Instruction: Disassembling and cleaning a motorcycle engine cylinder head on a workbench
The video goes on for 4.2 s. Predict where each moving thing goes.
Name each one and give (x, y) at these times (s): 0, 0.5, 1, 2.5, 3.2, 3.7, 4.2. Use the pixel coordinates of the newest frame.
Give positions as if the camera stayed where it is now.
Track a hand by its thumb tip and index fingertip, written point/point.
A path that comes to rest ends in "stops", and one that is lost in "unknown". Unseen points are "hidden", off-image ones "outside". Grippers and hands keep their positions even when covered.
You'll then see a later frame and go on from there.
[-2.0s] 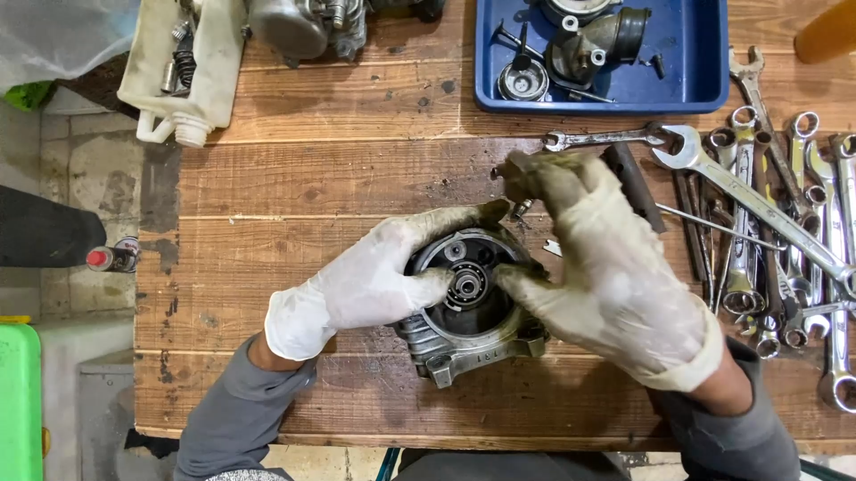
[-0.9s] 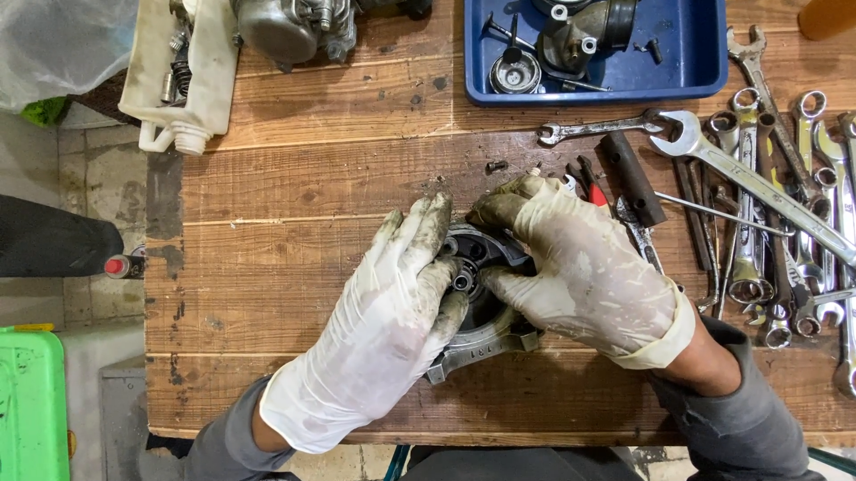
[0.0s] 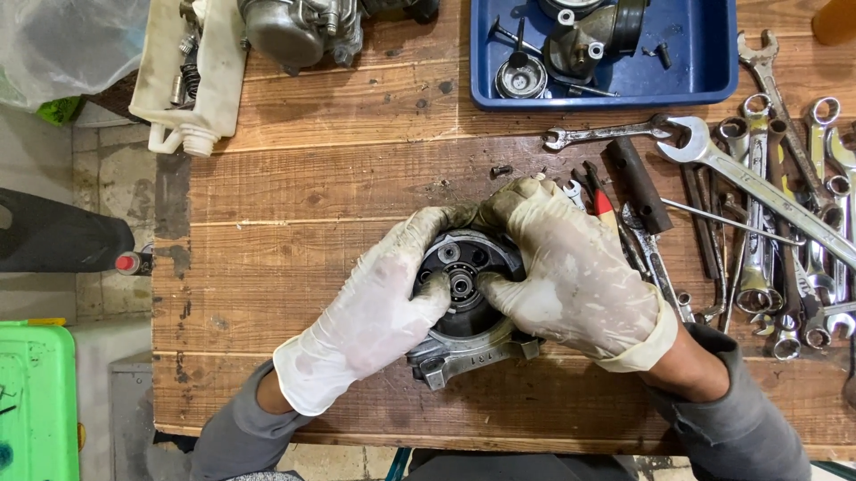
grey metal cylinder head: (467, 299) (469, 298) (445, 303) (439, 306) stops
left hand: (438, 278)/(462, 224) (445, 269)/(452, 211) (427, 206)/(456, 171) (442, 222)/(459, 239) (440, 225)/(472, 218) (441, 225)/(465, 234) (441, 228)/(475, 234)
right hand: (484, 278)/(484, 229) (488, 272)/(472, 233) (476, 318)/(465, 279) (451, 294)/(496, 288) (456, 305)/(487, 287) (447, 310)/(467, 283) (460, 294)/(463, 255)

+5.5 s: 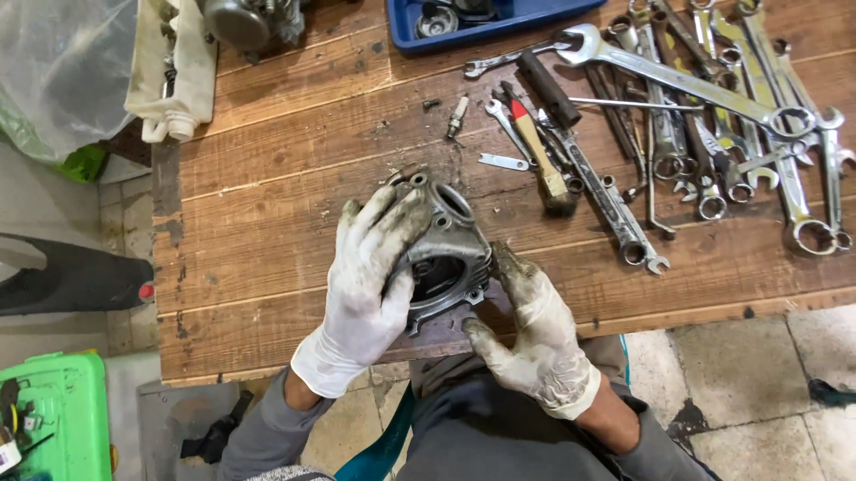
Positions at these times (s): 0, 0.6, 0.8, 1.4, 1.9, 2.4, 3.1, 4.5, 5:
grey metal cylinder head: (435, 254) (436, 248) (431, 234) (410, 203) (411, 194) (410, 186) (406, 187) (386, 192) (384, 190)
left hand: (401, 262)/(419, 214) (420, 285)/(441, 241) (413, 278)/(436, 226) (396, 246)/(417, 197) (411, 249)/(405, 190) (431, 244)/(381, 173) (427, 242)/(393, 168) (389, 223)/(353, 168) (389, 209)/(352, 164)
right hand: (472, 324)/(501, 255) (480, 298)/(496, 269) (479, 284)/(490, 254) (455, 266)/(466, 221) (471, 261)/(477, 221) (474, 263)/(474, 227) (470, 273)/(467, 247) stops

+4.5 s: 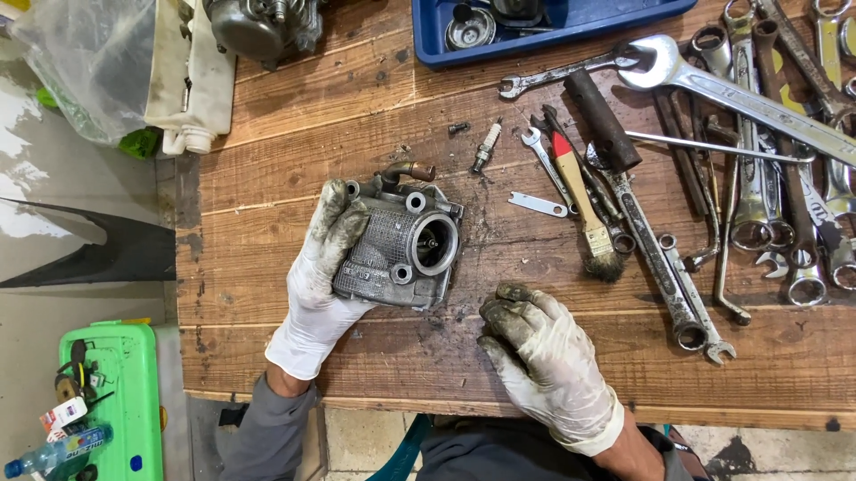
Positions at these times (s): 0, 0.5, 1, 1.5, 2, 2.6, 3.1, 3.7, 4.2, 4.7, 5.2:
grey metal cylinder head: (396, 244) (393, 246) (395, 244) (382, 230) (378, 229) (375, 228) (374, 232) (367, 226) (356, 224) stops
round metal valve cap: (471, 29) (471, 29) (471, 29) (471, 29) (471, 29) (471, 29) (471, 29) (471, 29) (472, 44) (474, 64) (476, 90)
left hand: (399, 277)/(358, 220) (399, 264)/(356, 219) (394, 274)/(362, 217) (367, 260)/(351, 194) (367, 259)/(315, 179) (303, 258)/(292, 208) (329, 239)/(304, 169) (317, 242)/(316, 178) (297, 237)/(311, 181) stops
right hand: (485, 340)/(484, 312) (486, 340)/(483, 314) (485, 342)/(482, 313) (489, 345)/(485, 316) (485, 341)/(482, 315) (485, 341)/(483, 312) (484, 345)/(483, 312) (527, 127)/(535, 82) (452, 21)/(467, 8) (455, 18)/(459, 20) (492, 74)/(477, 51)

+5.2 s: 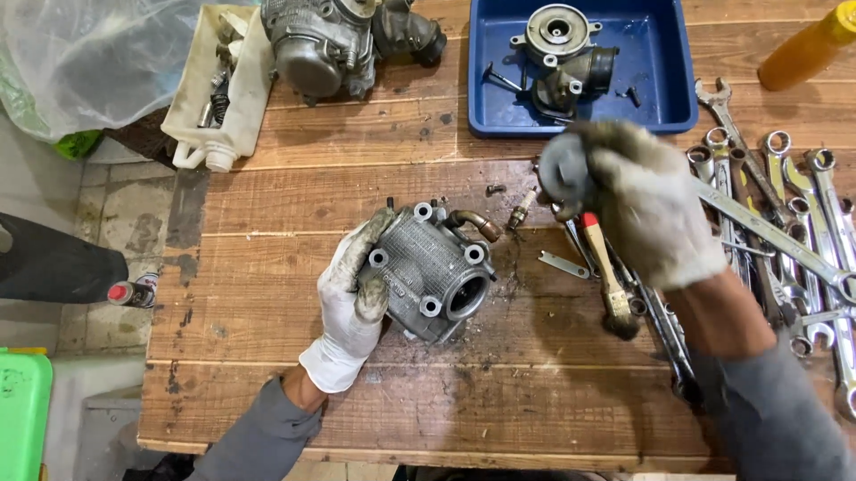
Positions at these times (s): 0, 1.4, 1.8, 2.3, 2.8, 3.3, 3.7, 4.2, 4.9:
round metal valve cap: (566, 168) (501, 305) (473, 306) (465, 302) stops
right hand: (595, 161)/(566, 137) (482, 336)/(509, 268) (460, 337)/(485, 271) (460, 329)/(471, 268) (457, 326)/(475, 263) (467, 324)/(479, 268) (459, 329)/(476, 268) (463, 326)/(477, 270) (462, 329)/(472, 265)

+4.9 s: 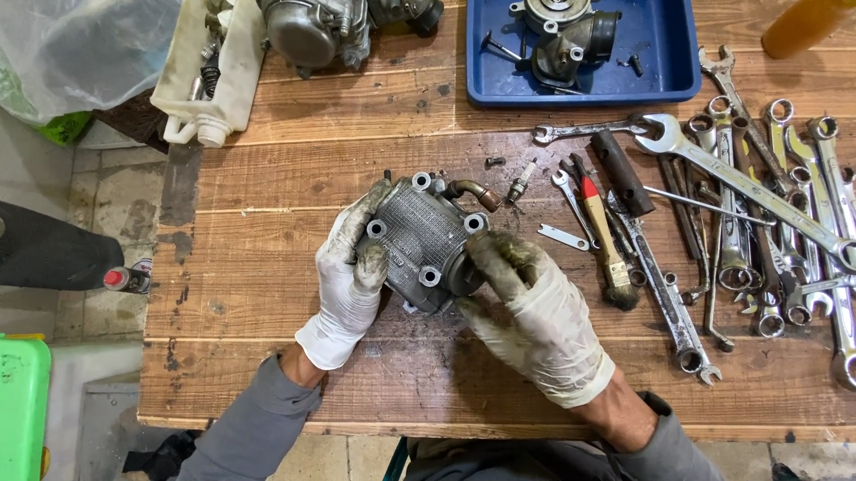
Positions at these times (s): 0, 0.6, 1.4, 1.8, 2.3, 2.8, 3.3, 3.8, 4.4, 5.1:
right hand: (462, 299)/(472, 234) (475, 301)/(481, 233) (483, 305)/(500, 239) (460, 301)/(484, 231) (469, 300)/(471, 251) (464, 299)/(471, 245) (457, 302)/(473, 243) (464, 295)/(473, 243) (466, 306)/(467, 241) (446, 300)/(472, 230)

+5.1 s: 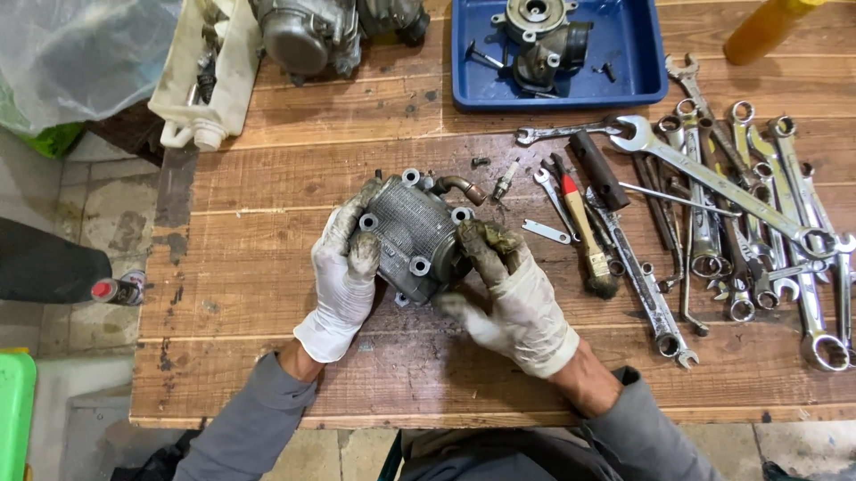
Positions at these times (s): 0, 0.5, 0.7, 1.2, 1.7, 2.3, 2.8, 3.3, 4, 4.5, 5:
large silver combination wrench: (722, 188) (722, 188) (724, 189) (725, 187) (743, 206) (694, 194) (615, 134) (481, 114) (492, 101) (501, 105) (725, 200)
left hand: (369, 223)/(372, 194) (369, 235)/(373, 192) (369, 236)/(374, 195) (367, 242)/(371, 194) (369, 231)/(373, 192) (455, 307)/(417, 200) (470, 285)/(438, 204) (476, 287)/(437, 195) (476, 278)/(442, 199) (461, 302)/(439, 203) (421, 315)/(447, 212)
right hand: (436, 288)/(459, 219) (633, 207)/(649, 183) (674, 189)/(696, 181) (715, 191)/(715, 193) (727, 167)/(722, 173) (649, 171)/(650, 165) (563, 164)/(607, 181) (532, 105)/(505, 97) (466, 107)/(470, 127) (500, 82)/(557, 112) (662, 193)/(668, 166)

